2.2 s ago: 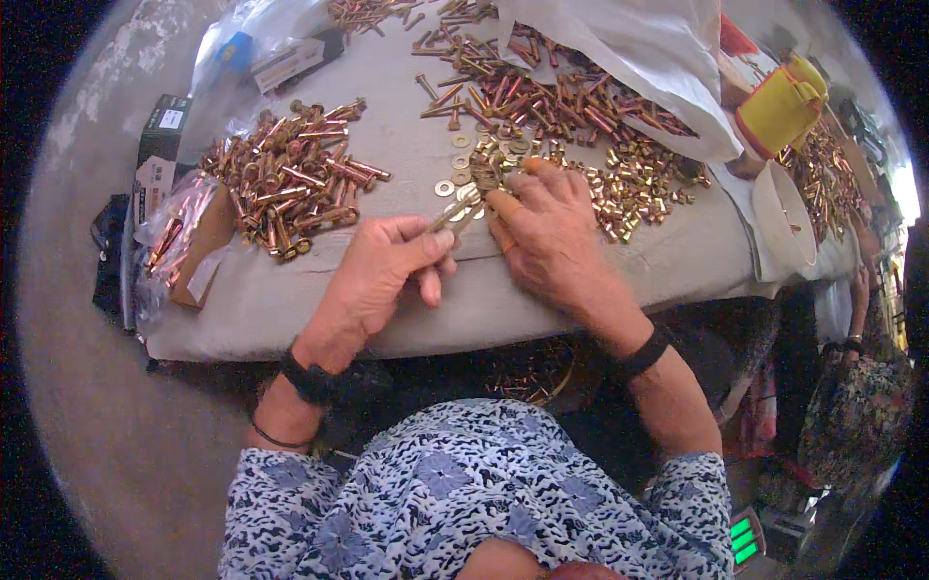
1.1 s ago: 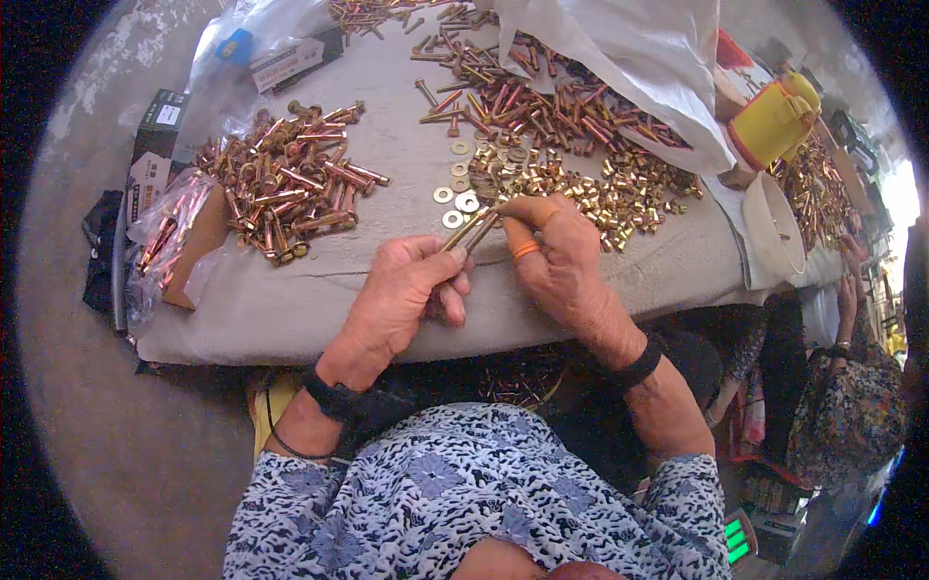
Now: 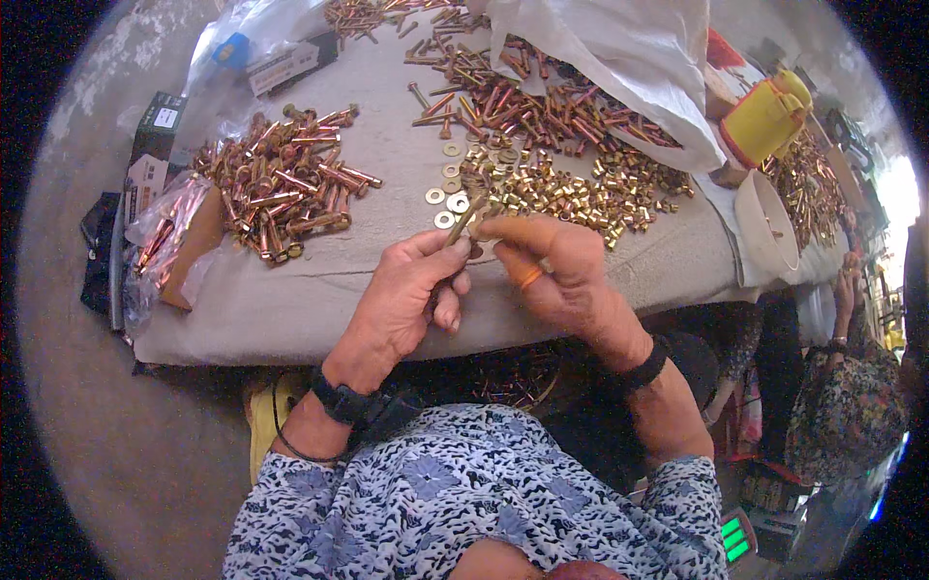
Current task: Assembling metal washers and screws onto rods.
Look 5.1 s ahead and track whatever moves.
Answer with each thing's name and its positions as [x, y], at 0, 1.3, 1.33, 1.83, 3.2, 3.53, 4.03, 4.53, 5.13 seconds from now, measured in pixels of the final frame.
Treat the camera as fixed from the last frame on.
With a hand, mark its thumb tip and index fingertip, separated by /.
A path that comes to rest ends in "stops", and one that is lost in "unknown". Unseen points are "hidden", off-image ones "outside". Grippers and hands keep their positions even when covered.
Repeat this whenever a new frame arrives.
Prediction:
brass-coloured anchor bolt: [470, 248] [467, 227] [467, 227] [475, 231] [489, 253] [498, 243] [507, 242] [509, 252] [511, 252]
brass-coloured anchor bolt: [463, 222] [447, 217] [448, 218] [451, 225] [474, 250] [473, 241] [475, 243] [482, 248] [486, 248]
left hand: [464, 243]/[473, 255] [452, 238]/[456, 253] [452, 242]/[455, 256] [457, 245]/[463, 261] [478, 256]/[488, 259] [477, 256]/[483, 262] [482, 255]/[487, 257] [487, 263]/[485, 269] [488, 264]/[485, 265]
right hand: [507, 245]/[494, 220] [578, 174]/[577, 167] [579, 168]/[579, 162] [556, 130]/[565, 118] [503, 255]/[508, 259] [555, 228]/[550, 218] [538, 241]/[539, 224] [537, 250]/[532, 237] [535, 238]/[536, 247]

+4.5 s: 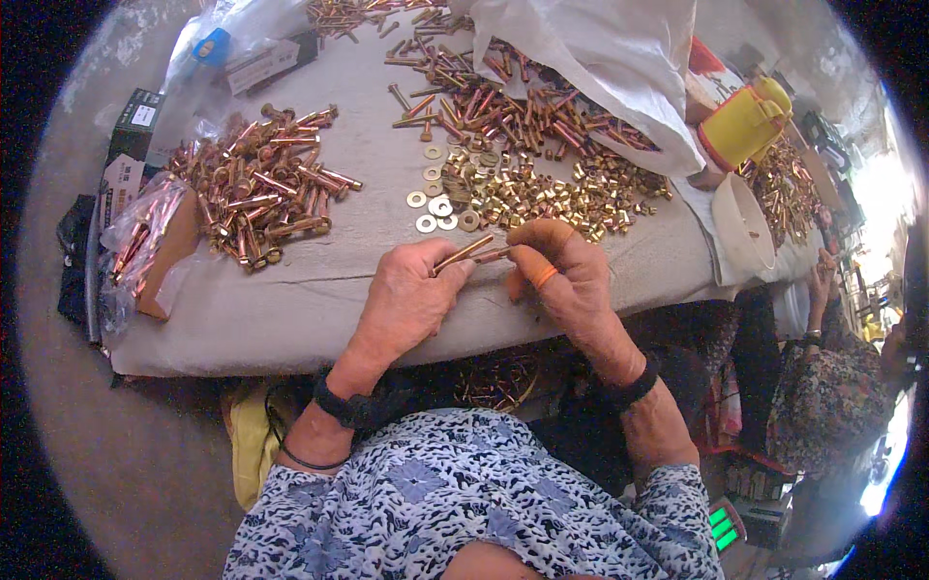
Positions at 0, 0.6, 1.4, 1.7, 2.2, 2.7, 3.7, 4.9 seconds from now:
brass-coloured anchor bolt: [491, 255] [493, 256] [495, 252] [501, 251] [498, 253] [502, 253] [229, 138] [357, 138]
brass-coloured anchor bolt: [463, 252] [466, 252] [464, 250] [465, 251] [467, 250] [471, 252] [206, 136] [451, 247]
left hand: [469, 267]/[466, 273] [469, 268]/[465, 269] [469, 266]/[469, 275] [472, 265]/[472, 273] [471, 265]/[470, 269] [474, 267]/[472, 274] [204, 156]/[224, 162] [432, 258]/[444, 283]
right hand: [519, 253]/[513, 241] [517, 242]/[517, 250] [519, 243]/[526, 244] [530, 244]/[533, 249] [519, 252]/[526, 250] [521, 260]/[531, 245] [492, 226]/[490, 203] [479, 270]/[477, 224]

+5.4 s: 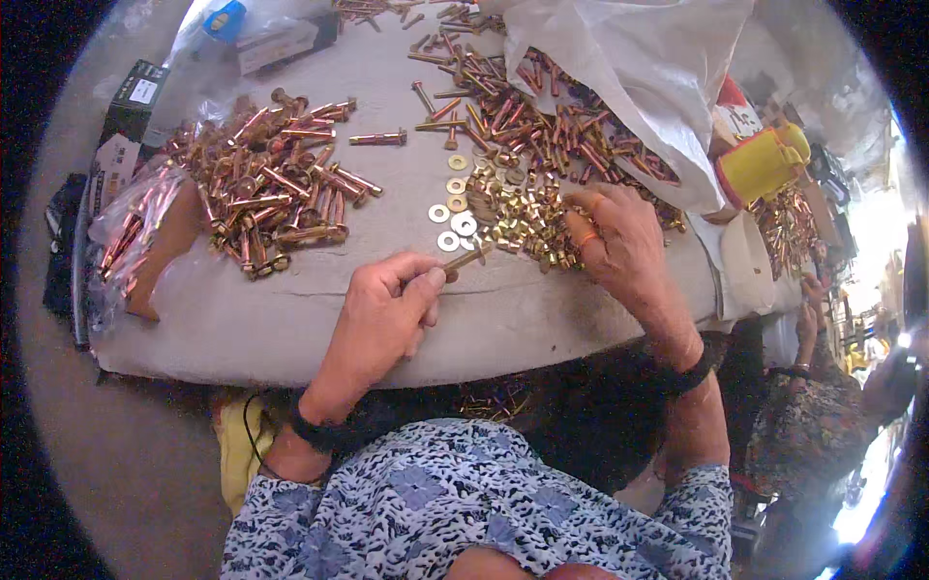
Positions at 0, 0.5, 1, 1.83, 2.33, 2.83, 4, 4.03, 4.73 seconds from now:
brass-coloured anchor bolt: [463, 261] [477, 275] [470, 258] [483, 272] [481, 265] [481, 254] [492, 270] [491, 269] [498, 288]
copper-coloured metal sleeve: hidden hidden [523, 186] [493, 269] [484, 264] [484, 251] [495, 268] [494, 268] [502, 287]
left hand: [442, 276]/[451, 283] [451, 290]/[453, 292] [445, 277]/[453, 281] [455, 284]/[454, 275] [454, 281]/[455, 291] [457, 270]/[455, 293] [466, 281]/[455, 299] [466, 281]/[455, 299] [476, 298]/[460, 306]
right hand: [571, 221]/[574, 197] [540, 150]/[530, 126] [553, 190]/[547, 175] [523, 264]/[518, 259] [523, 225]/[520, 215] [495, 259]/[500, 248] [522, 263]/[518, 244] [523, 263]/[518, 244] [524, 265]/[528, 260]

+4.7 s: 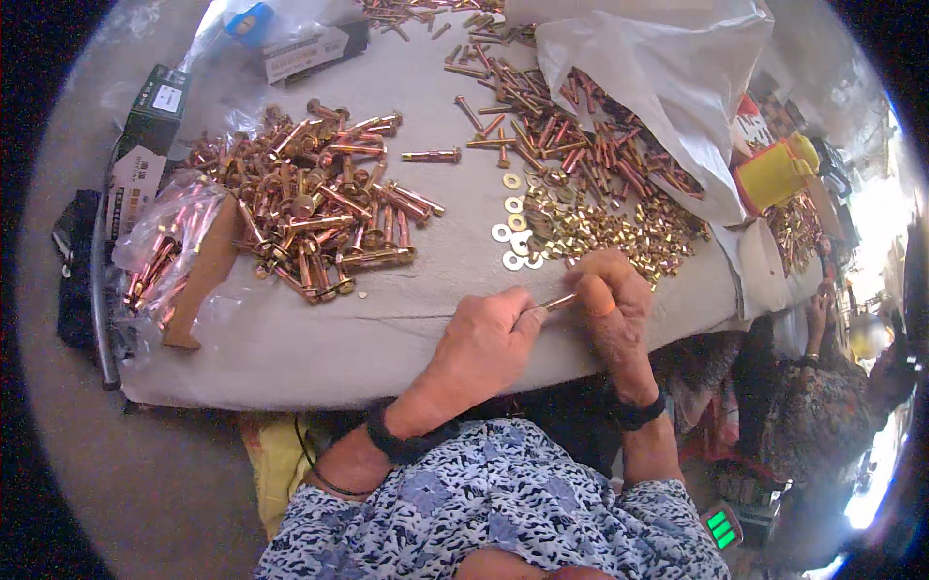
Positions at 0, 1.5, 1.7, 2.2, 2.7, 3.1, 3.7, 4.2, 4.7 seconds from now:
brass-coloured anchor bolt: [557, 303] [546, 286] [547, 283] [549, 297] [534, 296] hidden hidden hidden hidden
copper-coloured metal sleeve: [560, 302] [548, 284] [549, 281] [550, 297] [537, 295] hidden hidden hidden hidden
left hand: [540, 313]/[521, 320] [522, 297]/[516, 311] [522, 296]/[515, 312] [526, 306]/[512, 324] [508, 310]/[501, 328] [346, 174]/[319, 149] [406, 186]/[396, 182] [461, 112]/[427, 111] [440, 116]/[419, 114]
right hand: [581, 281]/[581, 275] [576, 277]/[580, 271] [575, 278]/[582, 268] [584, 283]/[581, 276] [595, 279]/[596, 284] [583, 281]/[588, 285] [569, 292]/[585, 297] [570, 298]/[581, 302] [562, 305]/[576, 305]

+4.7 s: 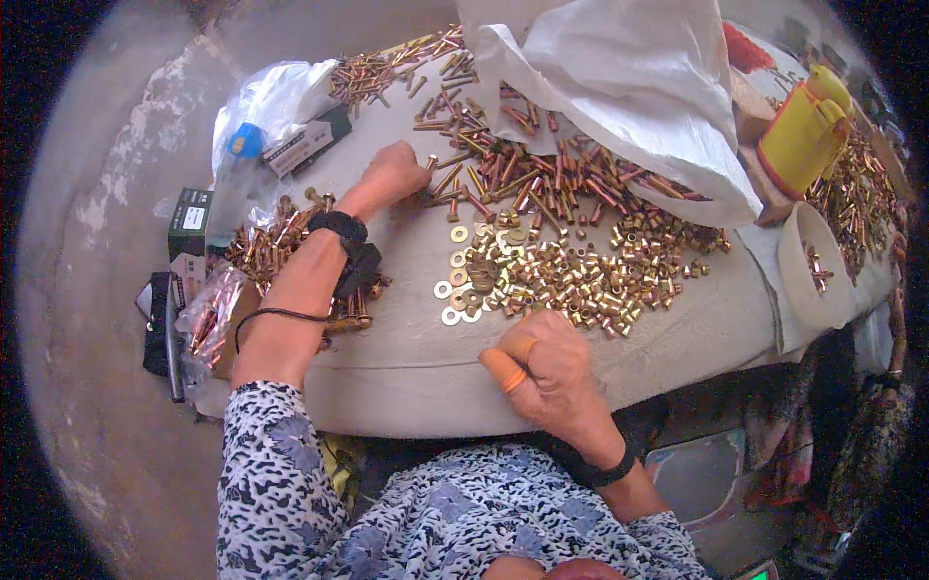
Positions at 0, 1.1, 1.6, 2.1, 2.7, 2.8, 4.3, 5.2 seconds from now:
left hand: [419, 175]/[405, 175] [412, 190]/[421, 182] [447, 174]/[434, 178] [450, 176]/[445, 191] [456, 185]/[450, 182] [453, 184]/[447, 182] [458, 202]/[432, 209] [470, 181]/[458, 192]
right hand: [491, 358]/[506, 358] [485, 363]/[509, 361] [483, 364]/[509, 364] [484, 365]/[503, 361] [483, 367]/[501, 362] [483, 366]/[501, 362] [478, 370]/[504, 370] [479, 374]/[500, 370]

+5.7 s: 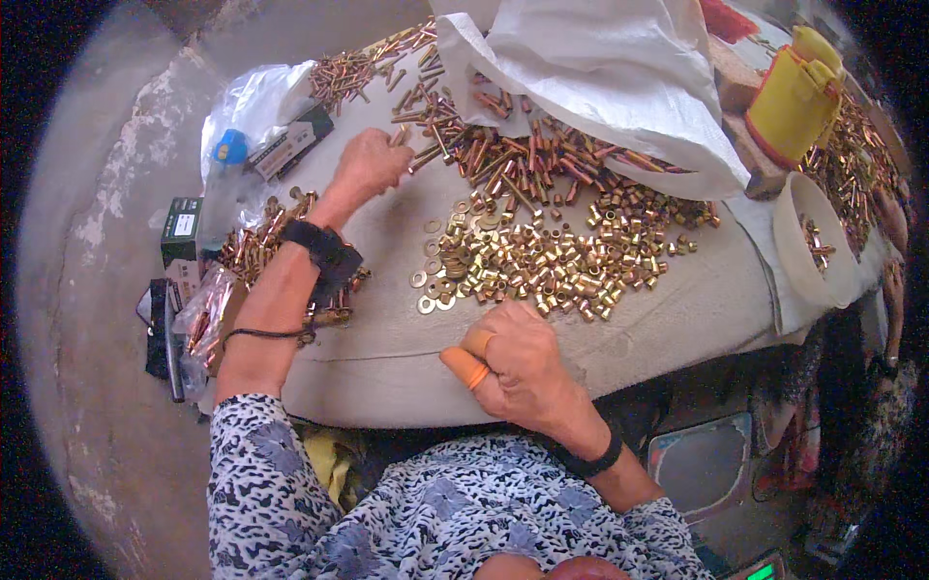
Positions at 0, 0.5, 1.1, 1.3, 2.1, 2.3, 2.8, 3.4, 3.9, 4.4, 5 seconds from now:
bunch of brass-coloured bolts: [402, 141] [416, 160] [440, 134] [433, 135] [384, 148] [347, 209] [360, 305] [380, 296] [381, 299] [365, 297] [388, 314]
left hand: [403, 157]/[390, 169] [403, 175]/[392, 176] [446, 153]/[437, 157] [436, 161]/[425, 165] [391, 168]/[388, 184] [366, 235]/[364, 250] [371, 320]/[378, 325] [396, 316]/[400, 324] [396, 318]/[399, 329] [386, 311]/[388, 326] [407, 333]/[409, 343]
right hand: [451, 361]/[471, 358] [452, 363]/[472, 360] [453, 363]/[474, 360] [451, 365]/[474, 361] [458, 356]/[480, 355] [459, 352]/[478, 351] [457, 372]/[467, 368] [437, 238]/[448, 226] [440, 232]/[454, 223] [461, 216]/[470, 207] [434, 293]/[424, 278]

